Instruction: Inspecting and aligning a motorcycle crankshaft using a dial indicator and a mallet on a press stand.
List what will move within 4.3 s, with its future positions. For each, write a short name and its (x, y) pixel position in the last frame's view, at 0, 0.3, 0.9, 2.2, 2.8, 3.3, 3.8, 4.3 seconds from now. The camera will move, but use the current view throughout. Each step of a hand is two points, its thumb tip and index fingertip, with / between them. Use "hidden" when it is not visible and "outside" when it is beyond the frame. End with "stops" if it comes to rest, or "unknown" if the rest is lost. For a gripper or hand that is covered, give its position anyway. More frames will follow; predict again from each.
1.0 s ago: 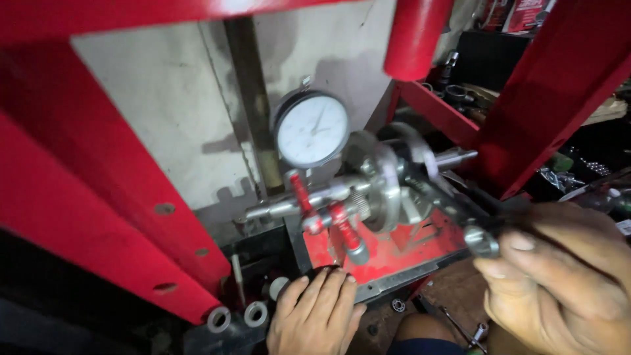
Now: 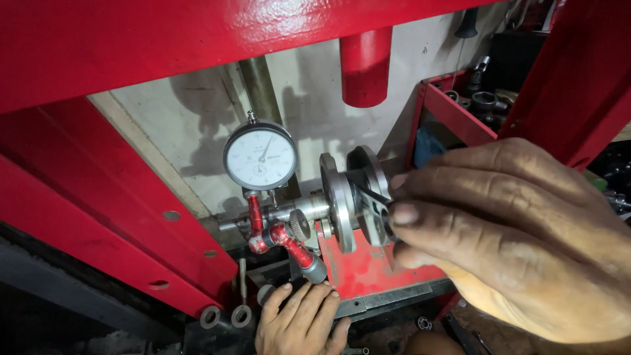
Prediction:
right hand: (368, 245)/(387, 209) (387, 247)/(388, 194) (381, 237)/(387, 181) (371, 217)/(381, 165) (368, 207)/(376, 159) (356, 202)/(358, 166) (368, 176)/(362, 156) (360, 184)/(365, 161)

